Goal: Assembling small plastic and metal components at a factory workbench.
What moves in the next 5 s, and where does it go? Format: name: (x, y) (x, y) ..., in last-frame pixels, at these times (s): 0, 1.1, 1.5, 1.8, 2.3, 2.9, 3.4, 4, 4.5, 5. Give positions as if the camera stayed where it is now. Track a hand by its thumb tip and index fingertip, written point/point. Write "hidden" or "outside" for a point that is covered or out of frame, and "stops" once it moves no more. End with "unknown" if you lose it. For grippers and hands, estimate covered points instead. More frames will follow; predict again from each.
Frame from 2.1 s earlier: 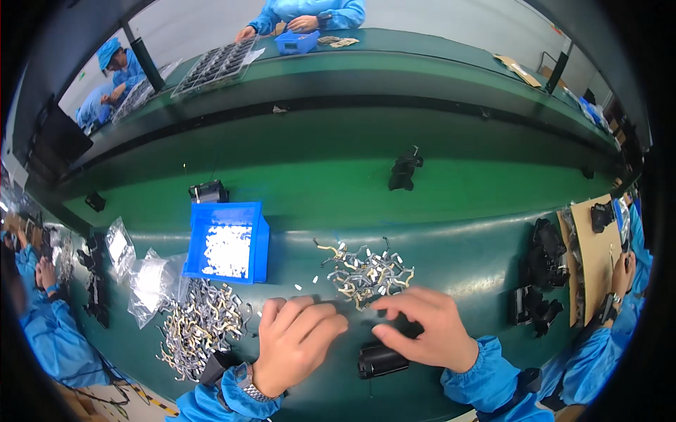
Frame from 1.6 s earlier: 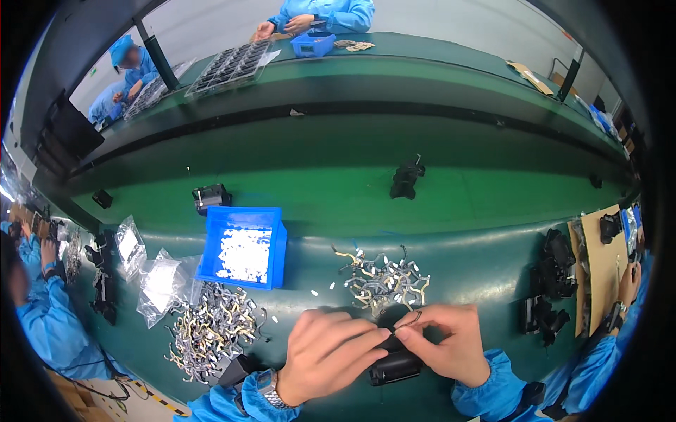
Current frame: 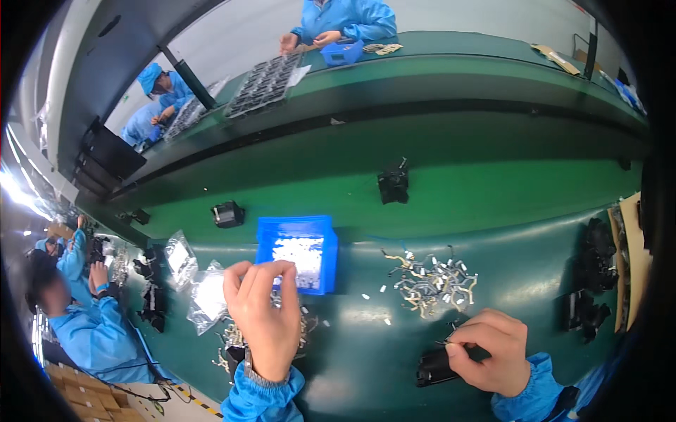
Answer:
black plastic housing: (439, 366) (439, 366) (443, 369) (444, 369) (442, 366) (428, 364) (430, 371) (426, 374) (421, 348) (414, 336)
bent brass-colored metal lever: (452, 332) (441, 385) (434, 394) (437, 392) (434, 385) (424, 375) hidden hidden hidden hidden
left hand: (274, 287)/(285, 271) (424, 388)/(433, 344) (422, 391)/(449, 354) (423, 394)/(449, 355) (423, 393)/(449, 355) (412, 383)/(419, 364) (409, 372)/(414, 368) (402, 366)/(411, 361) (416, 379)/(420, 365) (418, 375)/(424, 361)
right hand: (449, 345)/(452, 341) (463, 391)/(455, 395) (464, 400)/(445, 402) (463, 399)/(447, 399) (456, 401)/(443, 395) (433, 389)/(433, 378) (425, 394)/(429, 360) (421, 395)/(426, 361) (439, 387)/(437, 360) (437, 378)/(440, 368)

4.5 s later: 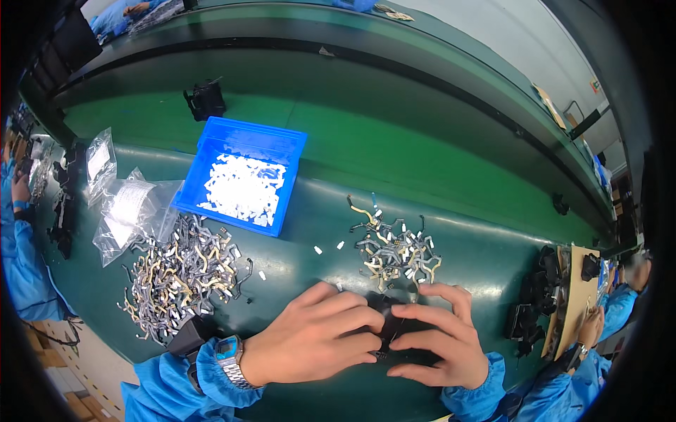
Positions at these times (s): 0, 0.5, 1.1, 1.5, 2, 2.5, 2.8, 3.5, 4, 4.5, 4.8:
black plastic housing: (393, 329) (388, 313) (385, 314) (379, 323) (466, 140) (449, 132) stops
black plastic housing: hidden hidden hidden hidden hidden hidden (542, 303) (358, 317) (379, 333) (379, 333) (387, 335)
left hand: (366, 360)/(374, 346) (370, 356)/(379, 342) (373, 356)/(381, 341) (374, 350)/(380, 339) (376, 351)/(386, 313) (373, 350)/(382, 317) (368, 344)/(379, 316) (354, 319)/(355, 304) (371, 289)/(379, 285) (349, 299)/(361, 293) (347, 305)/(359, 298)
right hand: (388, 372)/(393, 343) (386, 362)/(394, 351) (387, 363)/(395, 353) (391, 365)/(393, 346) (425, 163)/(461, 138) (520, 271)/(535, 249) (533, 308)/(543, 297) (354, 336)/(389, 327) (456, 265)/(448, 286) (436, 272)/(429, 286) (396, 322)/(403, 304)

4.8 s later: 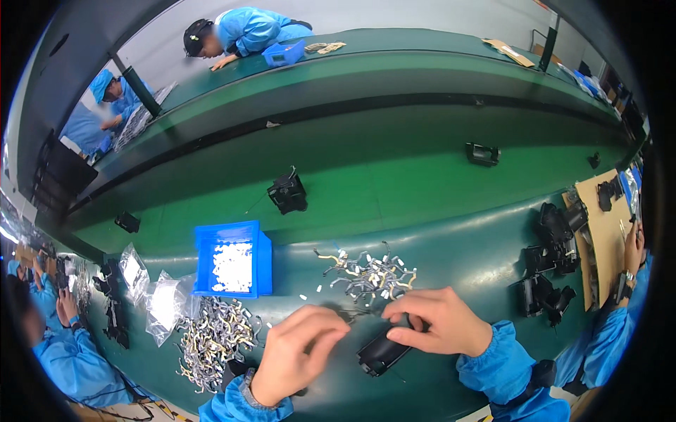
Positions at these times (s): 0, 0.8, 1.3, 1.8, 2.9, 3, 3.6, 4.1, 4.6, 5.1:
black plastic housing: (386, 349) (382, 368) stops
bent gray metal lever: (355, 314) (380, 315) (376, 318) (372, 320) (367, 315) (367, 316) (370, 317) (376, 313) (363, 328) (371, 335)
left hand: (337, 333)/(343, 325) (362, 340)/(367, 330) (366, 338)/(363, 330) (361, 339)/(354, 334) (356, 332)/(353, 329) (353, 331)/(349, 330) (358, 332)/(361, 322) (359, 335)/(368, 318) (362, 332)/(358, 318) (364, 338)/(360, 331)
right hand: (386, 337)/(391, 319) (376, 337)/(379, 332) (375, 337)/(377, 331) (375, 342)/(377, 336) (378, 337)/(385, 333) (380, 338)/(387, 333) (381, 332)/(387, 326) (384, 331)/(390, 324) (377, 342)/(385, 338) (377, 345)/(380, 336)

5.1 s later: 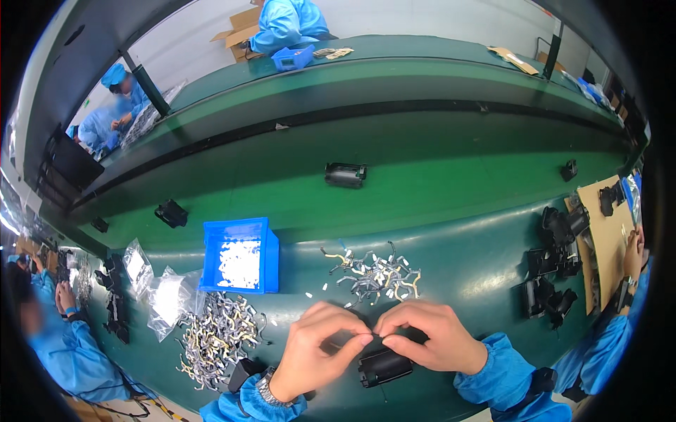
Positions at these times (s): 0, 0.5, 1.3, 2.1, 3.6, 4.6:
black plastic housing: (384, 367) (384, 367) (398, 368) (399, 366) (397, 375) (406, 361)
bent gray metal lever: (375, 334) (398, 373) (391, 391) (387, 382) hidden hidden
left hand: (368, 338)/(364, 330) (371, 389)/(375, 345) (377, 391)/(393, 350) (384, 388)/(389, 349) (361, 376)/(367, 369) (373, 373)/(381, 364)
right hand: (381, 344)/(384, 335) (420, 372)/(415, 367) (415, 393)/(406, 394) (399, 393)/(386, 394) (382, 388)/(375, 361) (393, 388)/(388, 364)

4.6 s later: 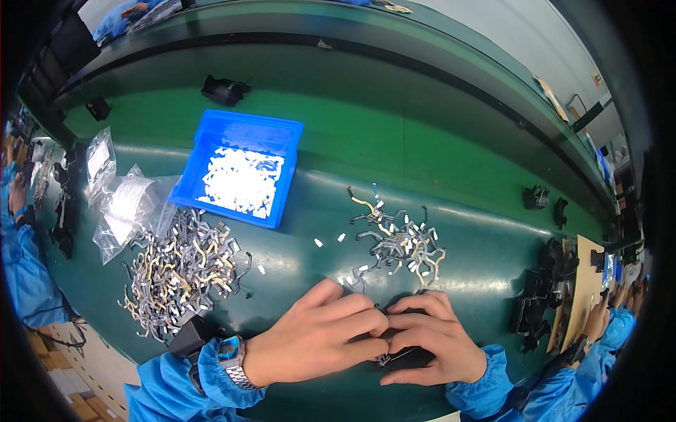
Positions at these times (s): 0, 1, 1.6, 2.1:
black plastic housing: (405, 348) (402, 336) (408, 332) (406, 332)
right hand: (383, 377)/(387, 349) (384, 369)/(400, 354) (385, 364)/(401, 352) (387, 370)/(393, 364)

